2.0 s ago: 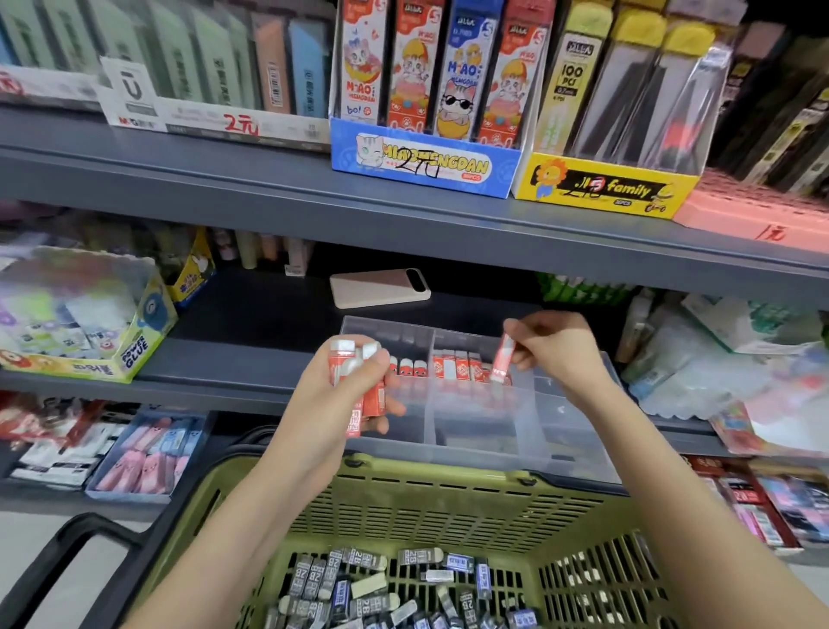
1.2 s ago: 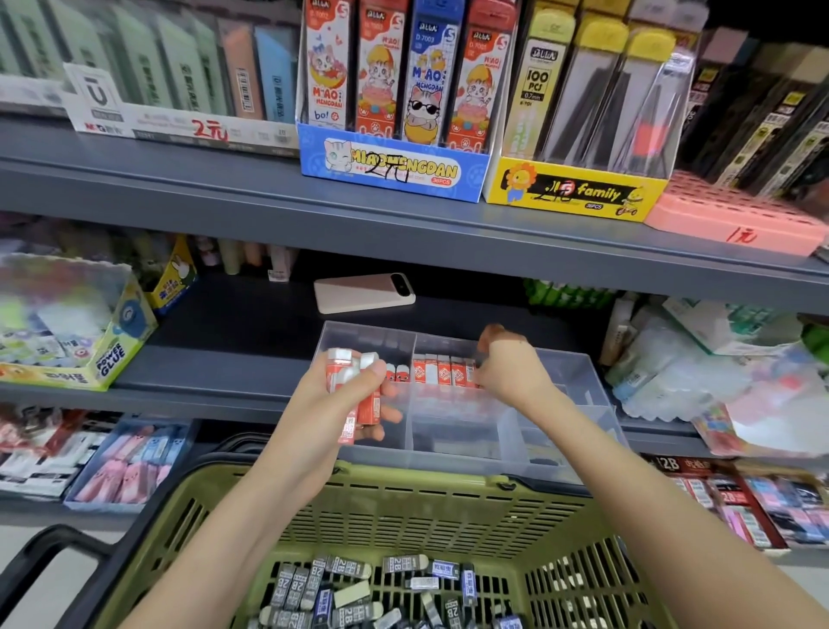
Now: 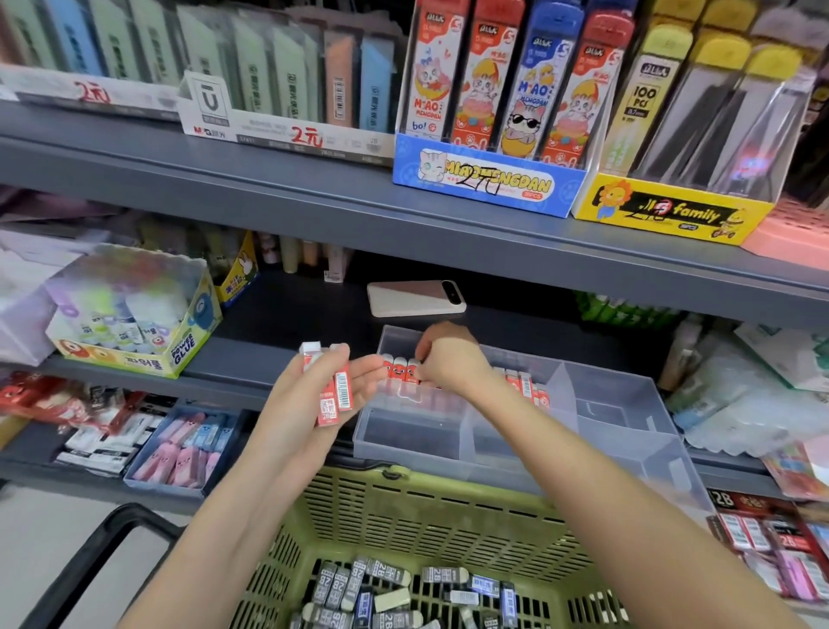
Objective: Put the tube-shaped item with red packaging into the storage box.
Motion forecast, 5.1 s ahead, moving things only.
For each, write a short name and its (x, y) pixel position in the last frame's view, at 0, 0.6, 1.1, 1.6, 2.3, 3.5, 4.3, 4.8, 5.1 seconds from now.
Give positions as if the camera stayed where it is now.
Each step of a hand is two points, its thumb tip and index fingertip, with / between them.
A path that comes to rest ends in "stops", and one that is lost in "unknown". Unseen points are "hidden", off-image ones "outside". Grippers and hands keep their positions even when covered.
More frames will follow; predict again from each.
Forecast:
bunch of red-and-white erasers: (326, 384) (331, 397) (323, 396) (326, 397) (340, 396) (564, 369) hidden hidden hidden
red-and-white tube eraser: hidden (403, 360) (431, 373) (429, 376) stops
red-and-white tube eraser: hidden hidden hidden (351, 390) (445, 367) hidden hidden (443, 390) (443, 390)
left hand: (348, 346)/(350, 352) (366, 360)/(368, 369) (331, 370)/(347, 365) (339, 361)/(360, 355) (359, 374)/(349, 378) (534, 410)/(526, 384) (521, 417)/(516, 387) (349, 517)/(345, 506) (351, 623)/(350, 587)
right hand: (423, 362)/(418, 357) (395, 354)/(389, 328) (427, 364)/(444, 362) (372, 357)/(365, 350) (440, 360)/(443, 349) (558, 366)/(569, 343) (554, 380)/(551, 390) (477, 601)/(479, 603) outside

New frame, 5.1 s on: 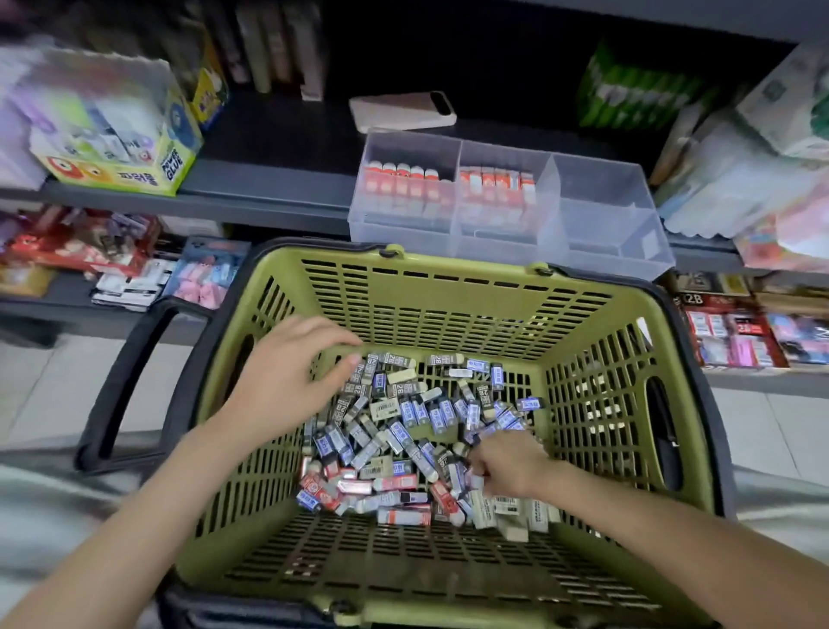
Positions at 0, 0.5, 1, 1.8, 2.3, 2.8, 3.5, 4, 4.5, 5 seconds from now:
handful of red-and-white erasers: hidden (431, 412) (395, 402) (368, 405) (369, 426) (365, 407) (367, 351) (367, 267) (324, 201) (285, 180)
red-and-white tube eraser: hidden hidden hidden hidden hidden hidden (470, 374) (475, 256) (451, 147) (442, 174)
left hand: (364, 353)/(361, 339) (447, 436)/(450, 411) (426, 410)/(424, 403) (406, 406)/(391, 412) (416, 420)/(400, 425) (406, 399)/(397, 408) (412, 334)/(410, 340) (417, 250)/(409, 242) (369, 183)/(369, 178) (327, 150)/(322, 151)
right hand: (480, 480)/(476, 469) (439, 420)/(427, 411) (477, 467)/(463, 456) (434, 499)/(463, 498) (396, 523)/(410, 496) (383, 522)/(390, 509) (446, 369)/(433, 370) (466, 266)/(467, 268) (451, 136)/(453, 131) (433, 158)/(440, 152)

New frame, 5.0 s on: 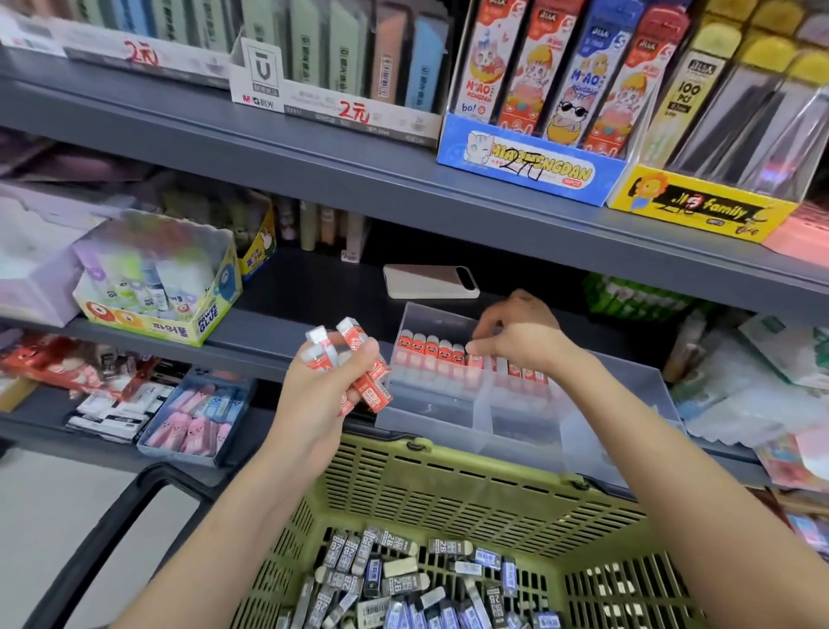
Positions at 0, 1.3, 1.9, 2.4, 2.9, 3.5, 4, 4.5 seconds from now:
handful of red-and-white erasers: (324, 363) (368, 375) (425, 362) (421, 362) (417, 357) (339, 366) (345, 372) (334, 380)
red-and-white tube eraser: hidden (577, 348) (569, 378) (560, 375) (562, 378) stops
red-and-white tube eraser: hidden (424, 405) (472, 400) (474, 396) (504, 354) (408, 341) stops
left hand: (373, 344)/(364, 334) (408, 365)/(411, 367) (474, 358)/(469, 360) (465, 360)/(469, 360) (448, 324)/(460, 340) (360, 338)/(374, 348) (375, 367)/(384, 348) (360, 348)/(377, 344)
right hand: (464, 340)/(470, 333) (575, 332)/(580, 322) (564, 355)/(561, 352) (547, 346)/(553, 347) (508, 362)/(506, 375) (410, 344)/(415, 345) (382, 311)/(378, 317) (531, 311)/(530, 311)

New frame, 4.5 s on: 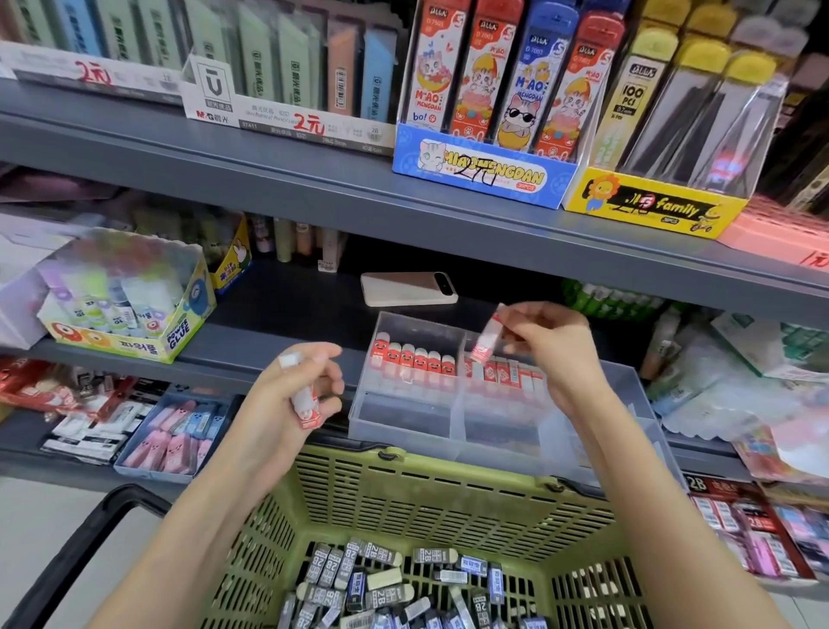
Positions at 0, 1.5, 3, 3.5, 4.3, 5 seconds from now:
handful of red-and-white erasers: (301, 392) (490, 357) hidden hidden hidden hidden
red-and-white tube eraser: (488, 336) (470, 362) stops
bundle of red-sleeved erasers: hidden hidden hidden (383, 601) (315, 611) (261, 561)
left hand: (326, 359)/(345, 353) (363, 389)/(370, 357) (275, 519)/(293, 504) (310, 545)/(326, 518) (311, 594)/(335, 610) (307, 530)/(297, 554)
right hand: (501, 314)/(500, 315) (485, 359)/(507, 377) outside (364, 627)/(364, 602) outside outside

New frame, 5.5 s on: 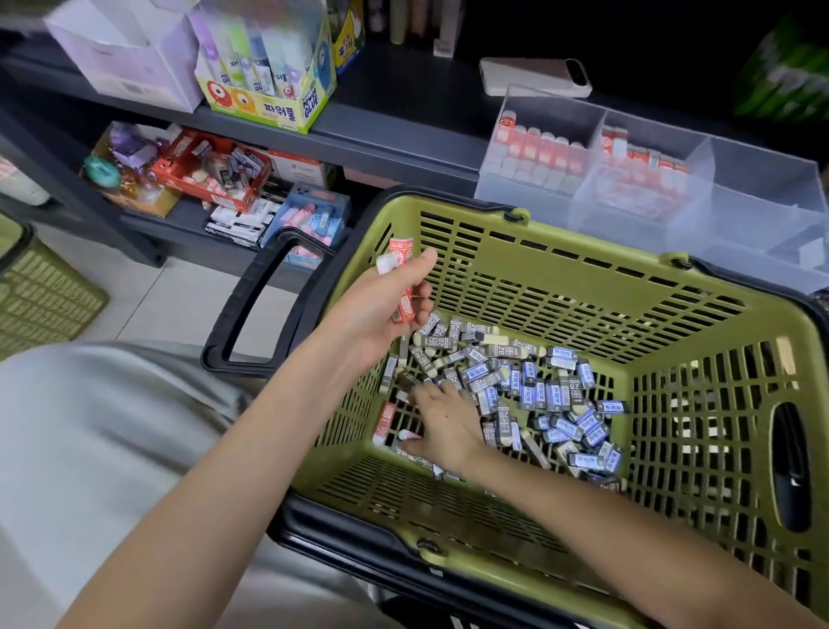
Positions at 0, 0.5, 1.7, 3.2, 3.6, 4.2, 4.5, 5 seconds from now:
bundle of red-sleeved erasers: (399, 276) (398, 278) (398, 294) (509, 331) (481, 314) (476, 311) (471, 307) (544, 233)
beige block eraser: hidden hidden hidden (473, 423) (473, 423) (473, 423) (473, 413) (775, 175)
left hand: (439, 255)/(426, 277) (440, 256)/(427, 277) (447, 282)/(428, 292) (556, 332)/(539, 323) (527, 313)/(505, 304) (519, 307)/(501, 299) (515, 296)/(498, 292) (604, 199)/(572, 211)
right hand: (399, 440)/(412, 395) (425, 429)/(425, 410) (420, 436)/(433, 427) (581, 348)/(553, 322) (535, 446)/(559, 451) (462, 439)/(484, 403) (468, 414)/(483, 416) (763, 179)/(752, 180)

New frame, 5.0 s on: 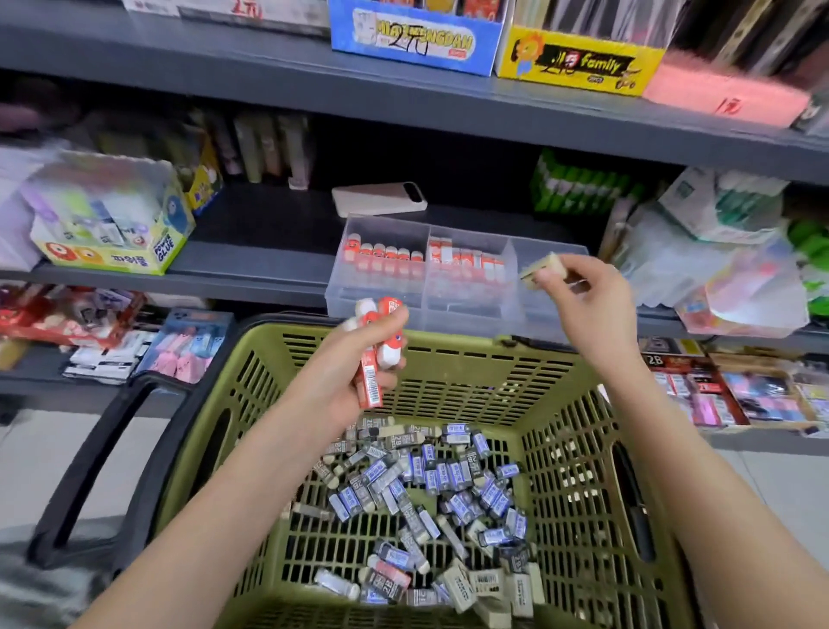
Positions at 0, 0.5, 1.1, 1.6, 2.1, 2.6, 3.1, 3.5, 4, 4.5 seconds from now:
bundle of red-sleeved erasers: (376, 348) (382, 300) (373, 310) (301, 273) (280, 279) (277, 269) (277, 275) (279, 272) (281, 277) (291, 278)
beige block eraser: (543, 271) (522, 280) (519, 285) (519, 285) (519, 285) (519, 285) (519, 285) (519, 285) (519, 285) hidden
red-and-white tube eraser: hidden hidden (398, 296) (391, 236) (366, 251) stops
red-and-white tube eraser: hidden hidden hidden hidden hidden (289, 290) (395, 242) (380, 252) stops
red-and-white tube eraser: hidden hidden hidden hidden hidden hidden hidden hidden (294, 270) (401, 249)
left hand: (412, 316)/(399, 323) (419, 274)/(404, 280) (408, 263)/(416, 286) (310, 214)/(318, 249) (262, 218)/(293, 253) (250, 230)/(288, 256) (247, 234)/(285, 253) (253, 232)/(289, 252) (274, 231)/(315, 256) (285, 237)/(310, 244)
right hand: (537, 274)/(533, 274) (523, 267)/(520, 273) (397, 290)/(391, 262) (391, 228)/(405, 249) (372, 256)/(390, 255) (274, 299)/(289, 299) (389, 229)/(408, 249) (388, 252)/(400, 255) (285, 261)/(281, 245) (397, 232)/(404, 225)

